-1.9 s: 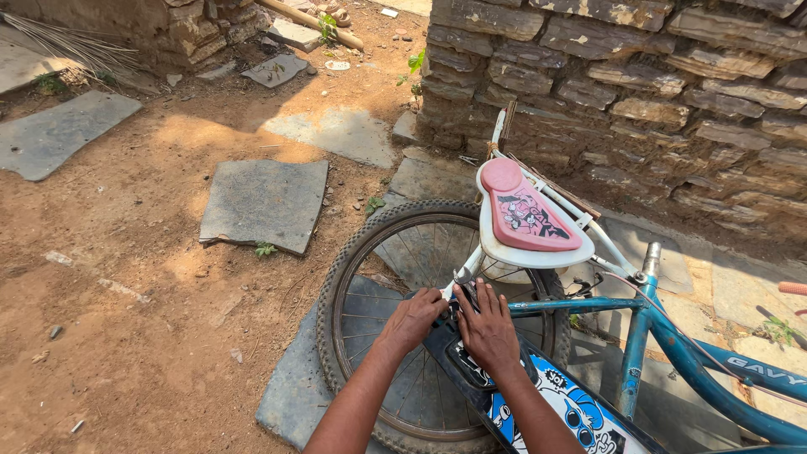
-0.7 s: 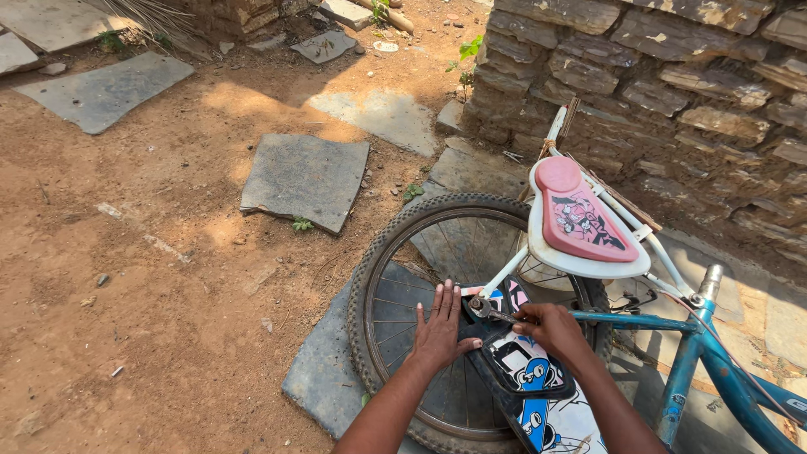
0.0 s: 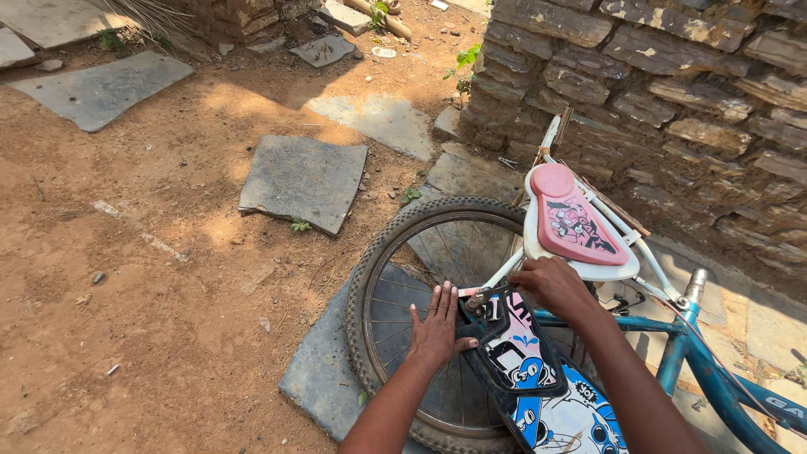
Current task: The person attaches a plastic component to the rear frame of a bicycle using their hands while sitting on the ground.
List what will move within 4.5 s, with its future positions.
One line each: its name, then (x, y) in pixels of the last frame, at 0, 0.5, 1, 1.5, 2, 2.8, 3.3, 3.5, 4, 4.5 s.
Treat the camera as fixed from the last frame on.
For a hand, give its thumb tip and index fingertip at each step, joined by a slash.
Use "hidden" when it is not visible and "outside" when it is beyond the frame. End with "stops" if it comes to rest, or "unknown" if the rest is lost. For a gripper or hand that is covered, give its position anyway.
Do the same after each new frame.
metal open-end wrench: (499, 289) (489, 331) (485, 329) (490, 282) (513, 341) (489, 332) (488, 330) (489, 332) (493, 324) (495, 284)
left hand: (479, 345)/(452, 287) (477, 348)/(451, 289) (479, 346)/(458, 287) (478, 347)/(445, 284) (476, 344)/(465, 298) (479, 343)/(465, 294) (469, 344)/(461, 304) (470, 343)/(459, 304) (472, 343)/(462, 295) (472, 343)/(463, 297)
right hand: (518, 290)/(510, 283) (492, 346)/(494, 328) (489, 342)/(491, 327) (499, 280)/(489, 278) (522, 355)/(522, 338) (493, 345)/(495, 327) (494, 343)/(495, 327) (493, 345)/(496, 330) (499, 334)/(499, 320) (503, 280)/(490, 276)

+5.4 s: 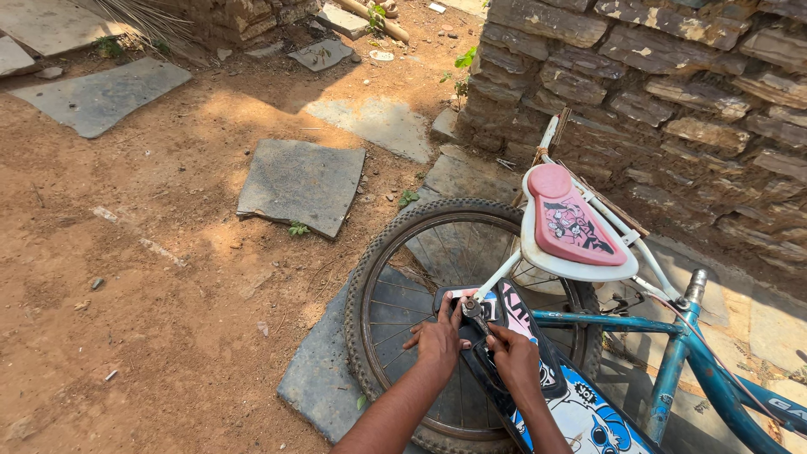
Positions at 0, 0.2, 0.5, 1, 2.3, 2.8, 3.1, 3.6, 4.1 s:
metal open-end wrench: (483, 327) (497, 312) (486, 279) (485, 294) (462, 302) stops
right hand: (490, 337)/(491, 323) (508, 318)/(499, 305) (499, 278)/(480, 279) (471, 311)/(486, 306) (477, 313)/(466, 294) (482, 313)/(463, 300) (473, 314)/(470, 294) stops

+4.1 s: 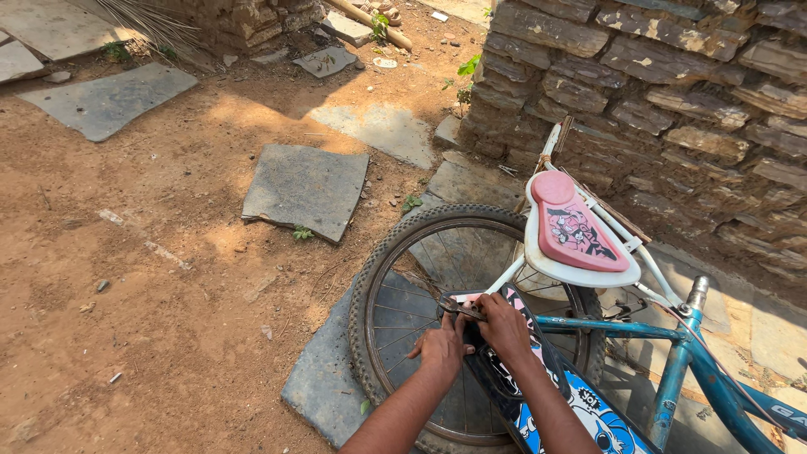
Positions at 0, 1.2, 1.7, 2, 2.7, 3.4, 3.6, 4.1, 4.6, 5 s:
metal open-end wrench: (468, 311) (468, 318) (469, 315) (494, 307) (498, 324) (494, 267) (517, 296) (522, 325) stops
black plastic chain guard with cartoon stickers: (536, 381) (535, 382) (536, 385) (535, 385) (534, 386) (531, 379) (532, 381) (562, 400) (571, 410) (566, 410)
left hand: (472, 350)/(458, 306) (456, 359)/(471, 338) (442, 364)/(470, 346) (471, 351)/(465, 308) (474, 352)/(465, 302) (475, 352)/(464, 301) (472, 351)/(463, 300) (473, 317)/(484, 305) (471, 319)/(487, 310) (473, 298)/(471, 294)
right hand: (479, 317)/(476, 301) (488, 320)/(472, 303) (489, 320)/(471, 305) (491, 323)/(490, 296) (493, 334)/(500, 322) (482, 294)/(492, 293) (521, 308)/(525, 300) (525, 343)/(532, 325) stops

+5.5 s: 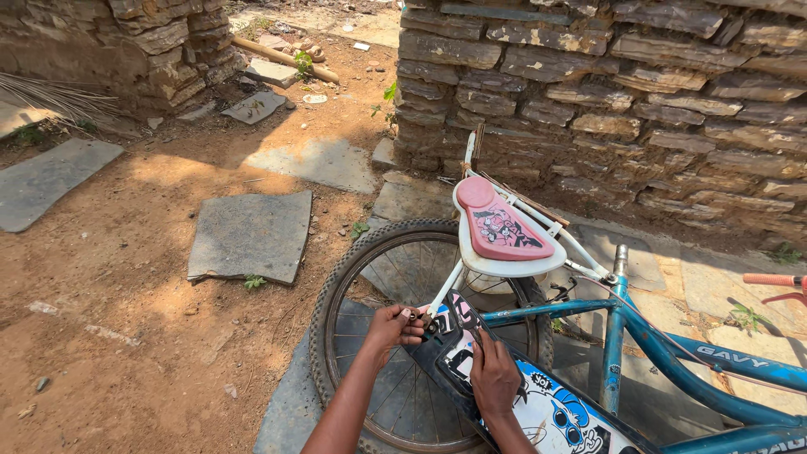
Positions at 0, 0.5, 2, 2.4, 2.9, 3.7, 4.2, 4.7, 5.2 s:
metal open-end wrench: (477, 335) (481, 341) (534, 303) (525, 321) (480, 331) (447, 318) (437, 329) (430, 330) (431, 332)
black plastic chain guard with cartoon stickers: (520, 391) (525, 369) (510, 396) (513, 424) (487, 415) (487, 385) stops
left hand: (407, 309)/(419, 313) (414, 314)/(422, 305) (496, 294)/(500, 300) (499, 336)/(493, 337) (452, 334)/(454, 322) (416, 328)/(416, 320) (410, 330)/(407, 319) (407, 328)/(407, 319) (410, 341)/(406, 329)
right hand: (475, 346)/(482, 330) (474, 351)/(482, 331) (511, 309)/(510, 303) (512, 337)/(507, 332) (473, 341)/(466, 333) (459, 335)/(444, 305) (462, 352)/(436, 315) (452, 353)/(432, 316) (452, 352)/(432, 319)

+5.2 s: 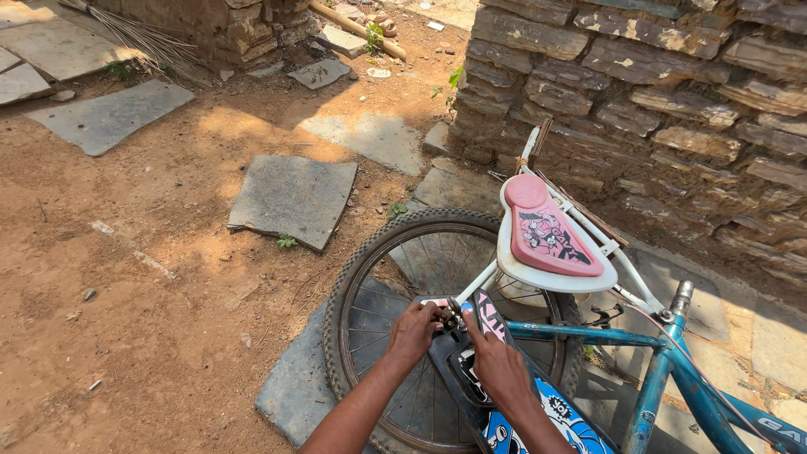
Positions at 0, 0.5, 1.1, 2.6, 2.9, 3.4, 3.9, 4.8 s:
metal open-end wrench: (464, 322) (462, 324) (463, 323) (466, 323) (471, 309) (473, 293) (481, 290) (489, 296)
black plastic chain guard with cartoon stickers: (517, 385) (519, 385) (519, 384) (512, 381) (503, 387) stops
left hand: (440, 326)/(439, 313) (444, 316)/(442, 308) (439, 317)/(442, 314) (428, 310)/(428, 308) (439, 311)/(432, 308) (442, 307)/(439, 311) (435, 311)/(441, 305) (444, 307)/(440, 304)
right hand: (483, 347)/(468, 308) (481, 355)/(467, 311) (480, 355)/(467, 312) (471, 340)/(469, 312) (460, 321)/(460, 323) (460, 303)/(463, 311) (468, 298)/(474, 302) (478, 313)/(471, 308)

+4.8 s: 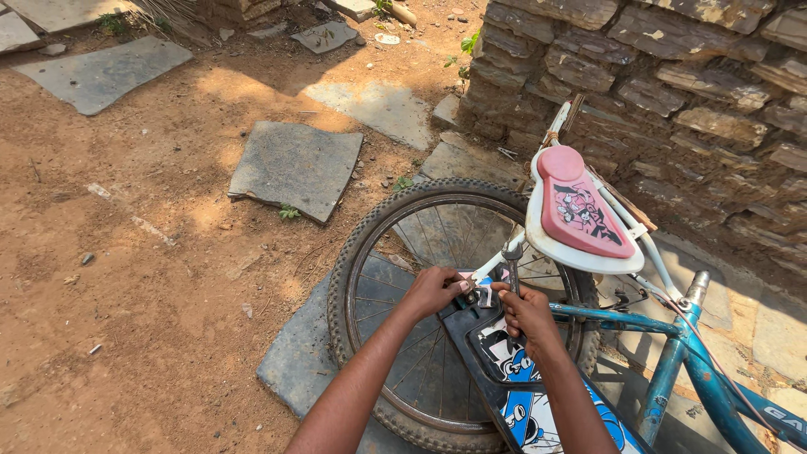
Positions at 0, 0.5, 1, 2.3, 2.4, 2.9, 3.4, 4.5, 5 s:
metal open-end wrench: (513, 276) (515, 296) (495, 314) (515, 317) (516, 316) (520, 310) (509, 300) (461, 319) (478, 319)
left hand: (464, 287)/(459, 283) (463, 281)/(462, 283) (437, 295)/(459, 282) (446, 299)/(448, 266) (445, 299)/(448, 266) (442, 302)/(444, 269) (440, 302)/(440, 269) stops
right hand: (502, 294)/(492, 288) (508, 302)/(500, 297) (499, 323)/(488, 319) (534, 326)/(522, 313) (533, 326)/(523, 312) (536, 322)/(523, 306) (535, 308)/(512, 295) (461, 341)/(464, 318) (490, 336)/(487, 320)

